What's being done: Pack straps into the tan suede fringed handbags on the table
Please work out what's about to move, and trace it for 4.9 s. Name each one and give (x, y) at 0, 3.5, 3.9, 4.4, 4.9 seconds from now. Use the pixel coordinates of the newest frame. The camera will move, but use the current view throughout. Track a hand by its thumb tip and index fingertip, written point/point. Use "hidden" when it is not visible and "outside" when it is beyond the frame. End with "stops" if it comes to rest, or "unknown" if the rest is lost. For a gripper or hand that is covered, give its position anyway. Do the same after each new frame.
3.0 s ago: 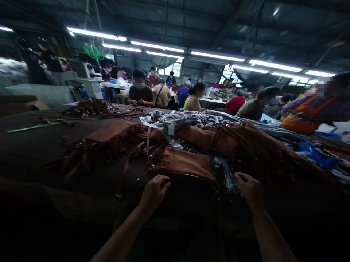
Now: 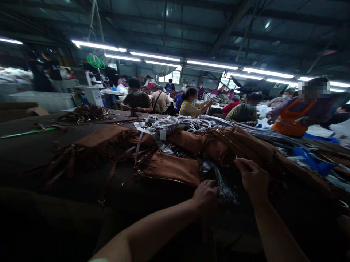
left hand: (219, 201)/(217, 188) (187, 162)/(191, 162) (182, 174)/(187, 167) (182, 169)/(182, 170) (182, 170)/(184, 169)
right hand: (235, 161)/(234, 160) (188, 176)/(188, 178) (188, 177)/(187, 179) (186, 179)/(183, 180) (185, 170)/(184, 170)

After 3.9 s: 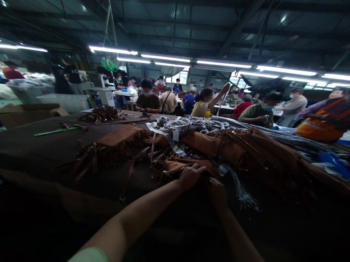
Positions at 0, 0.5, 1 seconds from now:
tan suede fringed handbag: (186, 168) (193, 169) (191, 167)
left hand: (202, 177)/(205, 169) (199, 171)/(199, 172) (199, 172)/(200, 171)
right hand: (207, 180)/(205, 182) (205, 182)/(201, 182) (204, 172)/(202, 172)

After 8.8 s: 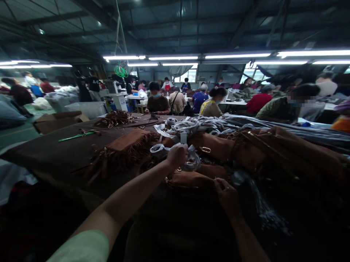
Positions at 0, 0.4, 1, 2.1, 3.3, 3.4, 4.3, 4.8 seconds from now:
coiled white-wrapped strap: (191, 159) (192, 174) (198, 178) (192, 172) stops
left hand: (187, 155)/(187, 151) (201, 166)/(196, 160) (210, 165)/(211, 165) (215, 172)/(212, 175) (212, 173)/(219, 171) (212, 173)/(219, 172) (212, 175)/(217, 174) (215, 179)/(215, 174)
right hand: (215, 180)/(214, 180) (215, 179)/(213, 179) (215, 177)/(213, 177) (215, 175)/(212, 178) (219, 171)/(217, 171) (218, 172)/(217, 172) (215, 176)/(214, 177) (214, 178)/(217, 186)

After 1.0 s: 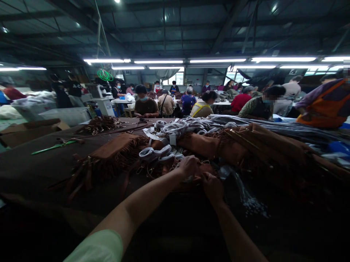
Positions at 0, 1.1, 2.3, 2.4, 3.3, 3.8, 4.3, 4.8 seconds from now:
coiled white-wrapped strap: (187, 177) (181, 172) stops
left hand: (197, 164)/(199, 163) (202, 170)/(200, 173) (200, 170)/(206, 168) (200, 171)/(206, 169) (200, 172)/(205, 172) (203, 176)/(202, 172) stops
right hand: (202, 174)/(201, 175) (202, 172)/(200, 176) (206, 169)/(205, 168) (205, 169)/(204, 169) (203, 173)/(202, 174) (202, 175)/(205, 182) (203, 175)/(202, 180) (203, 176)/(199, 176)

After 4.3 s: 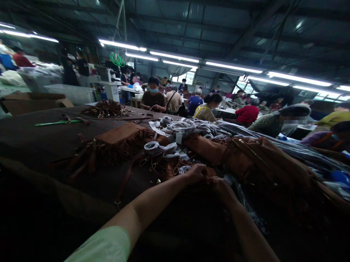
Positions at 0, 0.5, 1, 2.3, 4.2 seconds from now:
tan suede fringed handbag: (196, 180) (196, 182) (196, 181) (204, 178) (193, 177)
coiled white-wrapped strap: (185, 171) (185, 171) (184, 171) (196, 191) hidden
left hand: (208, 180)/(207, 176) (207, 179)/(207, 176) (209, 179)/(207, 174) (191, 171)/(191, 171) (178, 178)/(179, 174)
right hand: (209, 180)/(206, 184) (209, 180)/(204, 180) (210, 178)/(208, 178) (205, 198)/(198, 191) (196, 178)/(196, 176)

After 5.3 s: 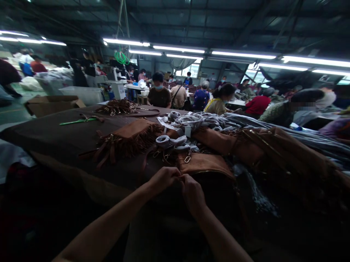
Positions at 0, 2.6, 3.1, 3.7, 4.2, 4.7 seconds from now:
tan suede fringed handbag: (134, 130) (134, 130) (134, 130) (137, 129) (181, 166) (196, 162)
left hand: (180, 178)/(182, 177) (150, 132)/(150, 131) (165, 129)/(166, 129) (145, 128)/(142, 128) (185, 144)/(184, 145) (191, 170)/(193, 177)

